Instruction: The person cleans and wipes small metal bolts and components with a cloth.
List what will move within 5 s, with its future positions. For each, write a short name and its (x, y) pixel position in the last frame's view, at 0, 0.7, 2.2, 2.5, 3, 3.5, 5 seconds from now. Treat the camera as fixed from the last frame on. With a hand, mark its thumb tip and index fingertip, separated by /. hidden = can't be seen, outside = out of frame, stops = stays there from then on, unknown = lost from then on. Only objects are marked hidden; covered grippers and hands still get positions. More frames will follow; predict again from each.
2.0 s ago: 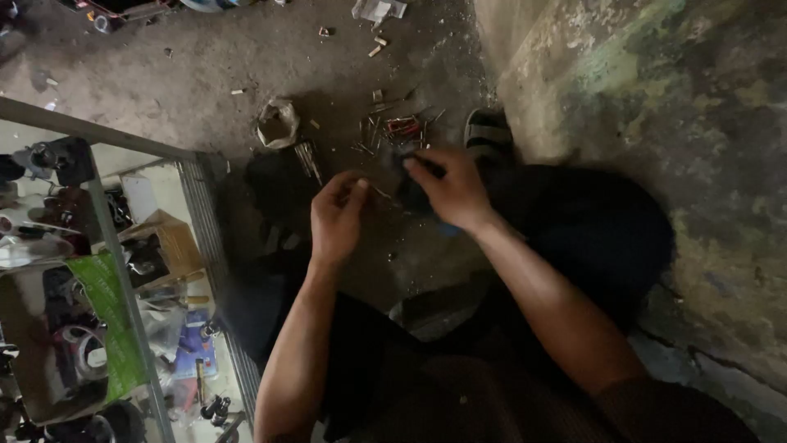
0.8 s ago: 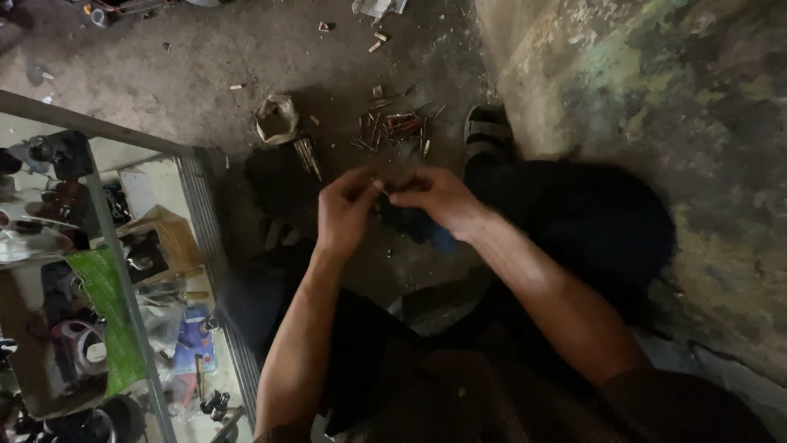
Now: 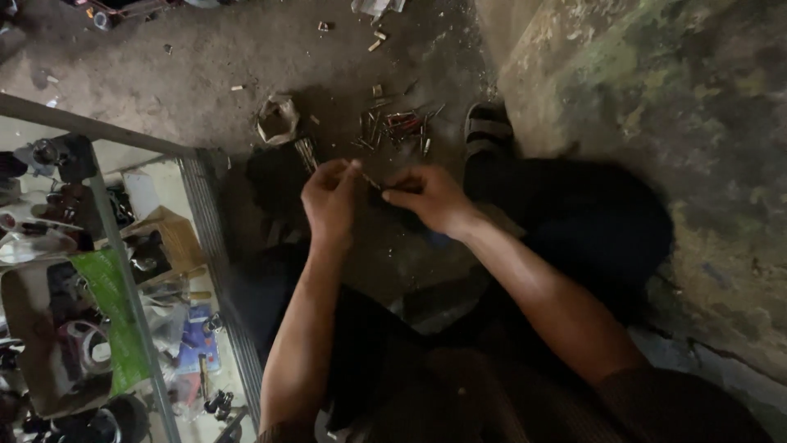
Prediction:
dark blue cloth: (408, 212) (396, 192) (416, 174) (413, 197) (423, 215) (435, 202) (539, 34)
thin metal bit: (368, 180) (352, 166) (281, 164) hidden hidden hidden hidden
left hand: (354, 165)/(352, 165) (356, 167)/(365, 170) (290, 171)/(282, 174) (300, 166)/(300, 170) (301, 152)/(303, 159) (369, 121)/(359, 113) (367, 130)/(357, 133)
right hand: (387, 197)/(388, 188) (386, 200)/(382, 187) (426, 153)/(424, 149) (407, 186)/(409, 183) (419, 205)/(421, 205) (448, 178)/(438, 177) outside

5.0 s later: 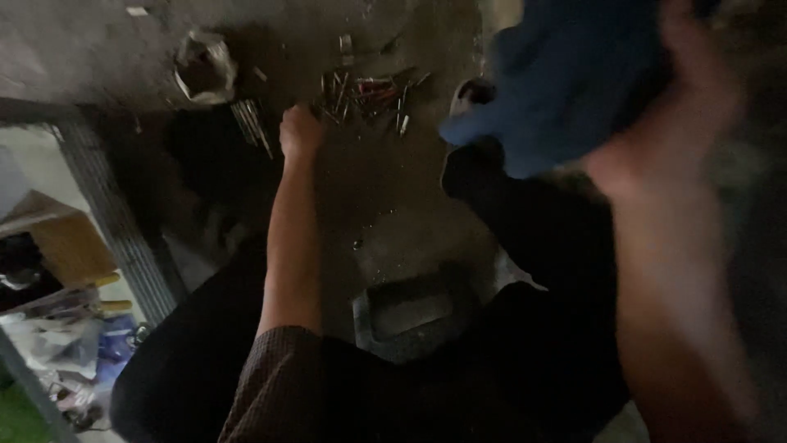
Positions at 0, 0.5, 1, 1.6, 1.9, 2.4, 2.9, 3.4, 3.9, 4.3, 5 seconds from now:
dark blue cloth: (572, 84) (609, 105) (641, 123) (515, 69) (428, 90) (372, 119) (387, 115) (348, 182) (350, 167) (356, 172) (355, 140)
thick dark metal bit: (323, 90) (329, 91) (326, 102) (387, 51) (373, 72) (343, 115) (301, 176) (295, 159) (290, 144) (286, 133) (234, 127)
left hand: (324, 122)/(311, 124) (328, 112)/(319, 108) (331, 113)/(323, 126) (369, 100)/(374, 86) (380, 156)/(386, 135) (356, 165)/(356, 161) (278, 174)/(281, 175) (304, 177)/(303, 161) (311, 151)/(310, 139) (315, 140)/(320, 145) (264, 139)/(266, 131)

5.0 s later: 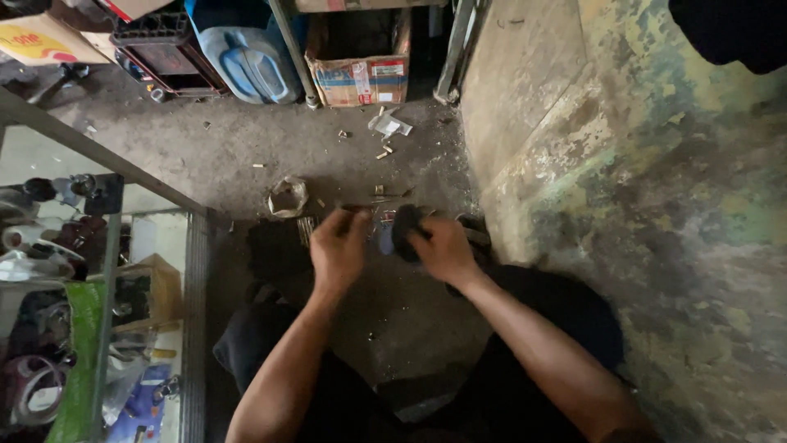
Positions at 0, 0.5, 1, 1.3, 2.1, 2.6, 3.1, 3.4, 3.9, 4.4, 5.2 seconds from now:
dark blue cloth: (405, 233) (409, 224) (402, 277) (390, 245) (394, 247) (400, 239) (410, 234) (401, 249) (402, 253) (417, 233) (407, 259)
thick dark metal bit: (355, 207) hidden hidden hidden hidden hidden hidden hidden hidden (384, 221) hidden
left hand: (366, 215)/(365, 214) (383, 239)/(382, 226) (387, 241)/(388, 227) (378, 224)/(373, 224) (380, 223)/(378, 228) (381, 222)/(379, 223) (372, 218)/(377, 214) (383, 223)/(384, 215) (385, 224)/(382, 218) (380, 218)/(378, 216) (390, 228)/(395, 223)
right hand: (413, 233)/(420, 234) (412, 230)/(408, 221) (404, 247)/(389, 250) (402, 245)/(403, 246) (404, 246)/(405, 243) (404, 244)/(403, 239) (426, 225)/(414, 224) (414, 246)/(402, 233) (407, 240)/(395, 236) (430, 225)/(417, 226) (419, 228)/(401, 231)

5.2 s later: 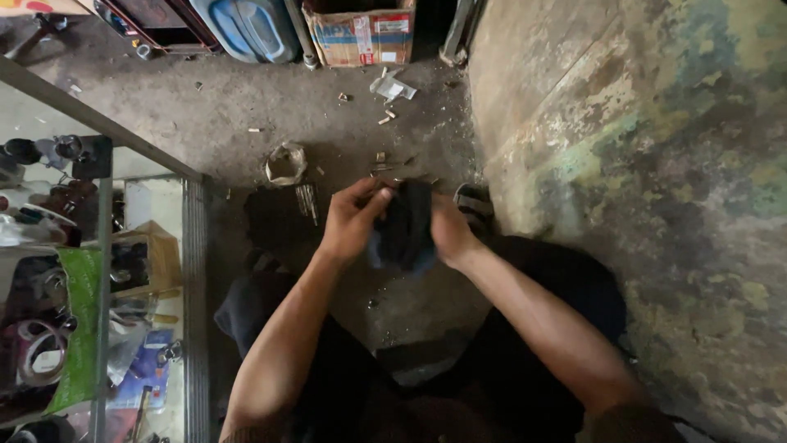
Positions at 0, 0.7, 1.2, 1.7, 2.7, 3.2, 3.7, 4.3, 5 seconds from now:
dark blue cloth: (405, 226) (405, 213) (416, 204) (412, 218) (418, 214) (439, 228) (441, 235) (430, 230) (424, 234)
left hand: (388, 193)/(394, 187) (388, 191)/(386, 183) (393, 194)/(391, 184) (394, 191)/(391, 181) outside (438, 222)/(431, 201) (426, 213)/(426, 200) (411, 202)/(414, 196) (381, 188)/(389, 184)
right hand: (419, 194)/(400, 196) (420, 209)/(406, 200) (422, 206)/(413, 197) (422, 209)/(412, 208) (436, 197)/(435, 198) (453, 201)/(438, 195) (448, 226)/(437, 224) (439, 212)/(428, 214) (434, 222)/(422, 221)

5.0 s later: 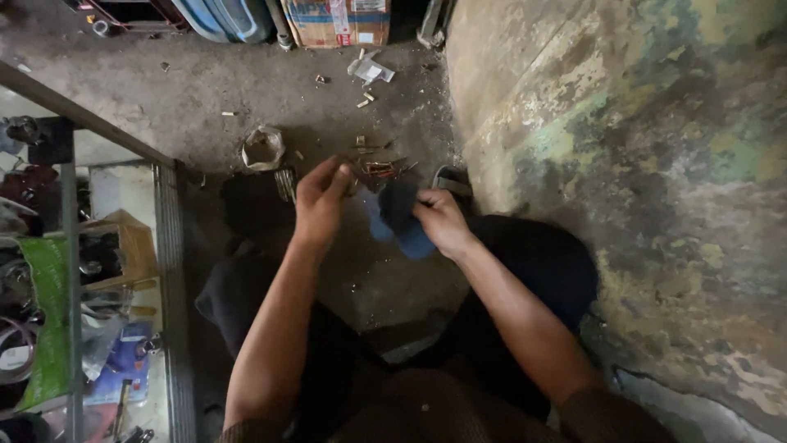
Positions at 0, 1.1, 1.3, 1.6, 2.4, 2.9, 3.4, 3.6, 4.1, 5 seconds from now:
dark blue cloth: (398, 218) (401, 196) (403, 210) (402, 218) (392, 214) (396, 231) (398, 231) (396, 212) (394, 216) (412, 204)
thick dark metal bit: (357, 172) (371, 197) (381, 197) hidden hidden hidden hidden hidden hidden (388, 203)
left hand: (353, 171)/(361, 168) (360, 177)/(368, 178) (371, 185)/(380, 183) (378, 190)/(385, 180) (383, 195)/(380, 187) (385, 193)/(388, 187) (389, 195)/(394, 185) (374, 185)/(374, 181) (374, 186)/(379, 193) (397, 216)/(388, 198)
right hand: (408, 206)/(396, 205) (409, 206)/(399, 197) (412, 205)/(398, 192) (410, 201)/(398, 200) (399, 214)/(395, 209) (402, 215)/(401, 218) (402, 215)/(395, 212) (396, 213)/(397, 209) (398, 214)/(398, 209) (413, 196)/(408, 189)

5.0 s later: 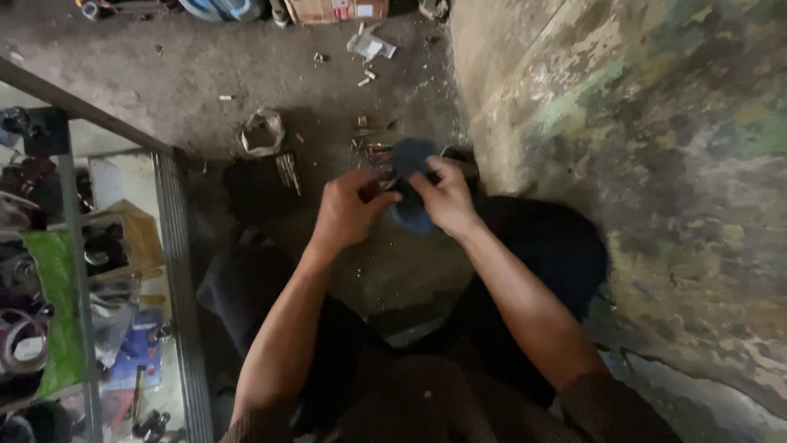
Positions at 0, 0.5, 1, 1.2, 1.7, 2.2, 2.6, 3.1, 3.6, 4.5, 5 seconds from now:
dark blue cloth: (412, 183) (410, 187) (420, 181) (421, 182) (409, 182) (420, 177) (405, 181) (404, 185) (384, 207) (383, 218) (391, 213)
thick dark metal bit: (386, 183) (383, 183) (377, 165) (384, 164) (396, 174) (401, 177) (399, 169) (372, 175) hidden hidden hidden
left hand: (396, 196)/(386, 179) (371, 185)/(365, 165) (363, 173)/(360, 161) (370, 173)/(366, 160) (389, 188)/(383, 179) (386, 185)/(388, 189) (382, 180)/(386, 194) (351, 167)/(356, 183) (328, 158)/(327, 167) (359, 173)/(361, 171) (372, 180)/(371, 174)
right hand: (412, 175)/(407, 167) (427, 164)/(417, 153) (430, 167)/(425, 155) (424, 170)/(421, 163) (421, 162)/(419, 167) (437, 155)/(430, 160) (438, 157)/(423, 151) (428, 161)/(398, 161) (387, 196)/(378, 188) (387, 199)/(378, 205) (390, 196)/(382, 201)

